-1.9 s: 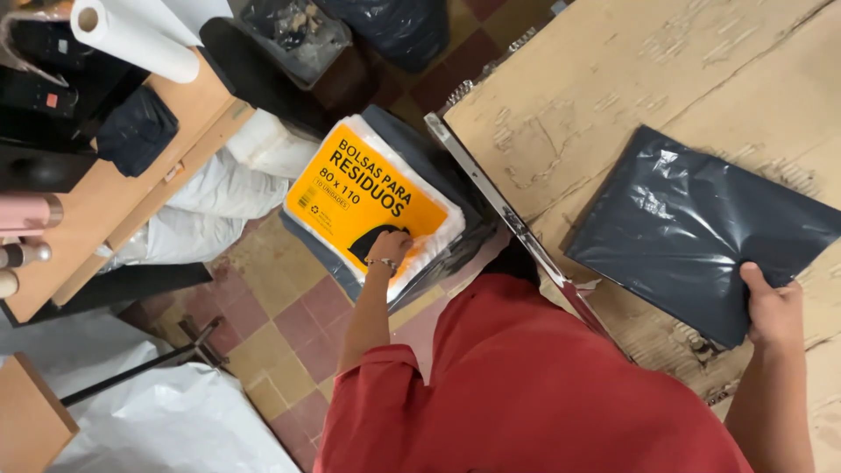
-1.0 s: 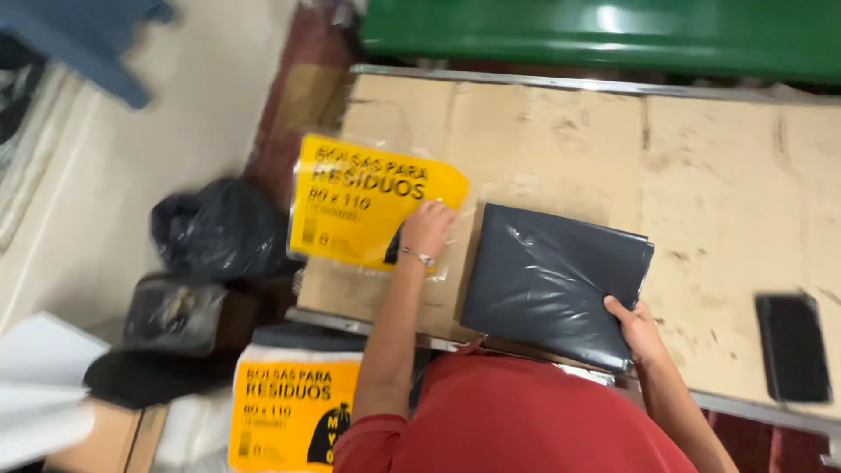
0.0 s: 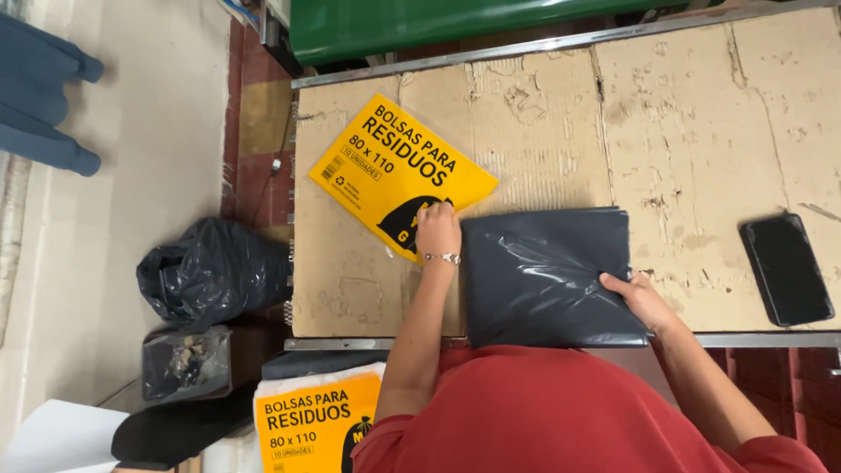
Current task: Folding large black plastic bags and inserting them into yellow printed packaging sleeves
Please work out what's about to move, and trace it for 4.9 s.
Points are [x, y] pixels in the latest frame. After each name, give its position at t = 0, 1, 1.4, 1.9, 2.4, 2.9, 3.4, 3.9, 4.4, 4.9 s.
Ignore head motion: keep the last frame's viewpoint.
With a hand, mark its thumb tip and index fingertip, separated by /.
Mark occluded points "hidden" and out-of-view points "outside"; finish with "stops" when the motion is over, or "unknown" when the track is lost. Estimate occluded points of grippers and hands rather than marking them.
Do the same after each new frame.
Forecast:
folded black plastic bags: [547, 279] [524, 252] [476, 260] [475, 265] [498, 280] hidden hidden hidden hidden hidden
yellow printed packaging sleeve: [401, 175] [389, 173] [395, 161] [407, 177] [490, 224] [526, 201] [639, 281] outside outside outside
black smartphone: [786, 269] [786, 269] [786, 269] [786, 269] [786, 269] [786, 269] [786, 269] [786, 269] [797, 267] [778, 250]
left hand: [455, 218]/[451, 219] [413, 245]/[414, 239] [391, 247]/[384, 236] [401, 270]/[395, 247] unknown
right hand: [598, 279]/[598, 278] [559, 252]/[565, 246] [507, 297]/[525, 315] [486, 180]/[494, 192] [564, 230]/[565, 247] [549, 271]/[511, 298] [755, 325]/[715, 321] outside [805, 310]/outside [748, 276]/[820, 240]

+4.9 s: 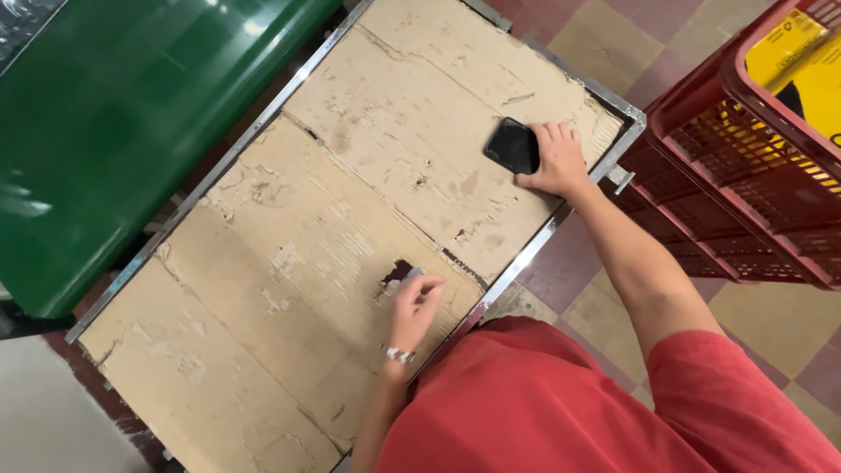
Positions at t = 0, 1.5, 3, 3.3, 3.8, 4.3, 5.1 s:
black smartphone: [519, 148] [524, 170] stops
large black plastic bags: hidden hidden [251, 279] [267, 289] [254, 295] [348, 286] [239, 237]
left hand: [446, 289]/[447, 277] [503, 218]/[496, 178] [244, 420]/[222, 430] [261, 417]/[251, 440] [238, 472]/outside outside [251, 436]/[258, 456]
right hand: [518, 182]/[530, 125] [566, 153]/[540, 146] [351, 214]/[352, 172] [340, 212]/[350, 206] [373, 215]/[372, 199] unknown

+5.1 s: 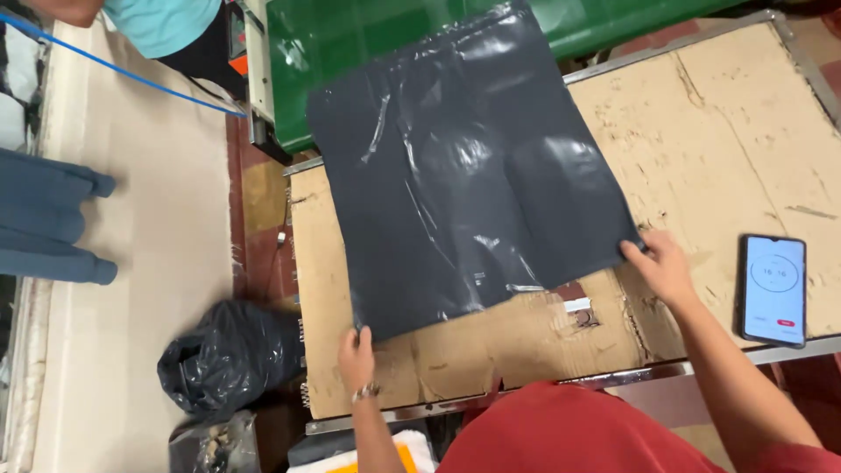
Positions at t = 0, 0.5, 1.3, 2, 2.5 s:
large black plastic bags: [467, 177] [480, 236] [483, 228] [481, 269] [474, 236]
left hand: [365, 333]/[361, 352] [427, 263]/[410, 244] [399, 189]/[402, 177] [413, 216]/[399, 189] [333, 203]/[331, 200]
right hand: [625, 246]/[643, 264] [586, 211]/[603, 188] [535, 100]/[537, 87] [494, 187]/[489, 156] [553, 114]/[571, 113]

